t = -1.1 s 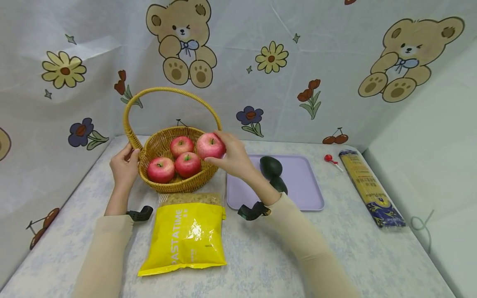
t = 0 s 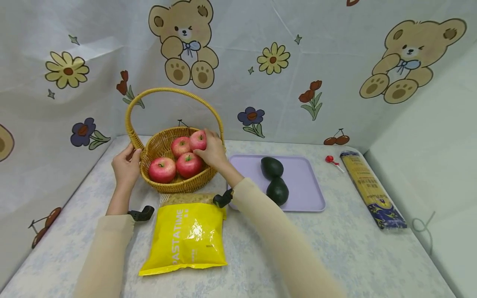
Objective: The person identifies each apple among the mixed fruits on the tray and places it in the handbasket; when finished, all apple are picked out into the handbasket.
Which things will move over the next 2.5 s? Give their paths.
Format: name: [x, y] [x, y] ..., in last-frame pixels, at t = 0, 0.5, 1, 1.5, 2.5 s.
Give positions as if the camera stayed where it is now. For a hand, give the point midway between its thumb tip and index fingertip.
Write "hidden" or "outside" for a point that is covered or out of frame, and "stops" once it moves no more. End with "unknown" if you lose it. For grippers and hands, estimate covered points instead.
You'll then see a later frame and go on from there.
pinkish-red apple: [199, 141] [198, 143] [197, 146] [197, 150] [197, 152]
right hand: [201, 138] [199, 141] [199, 144] [200, 149] [200, 150]

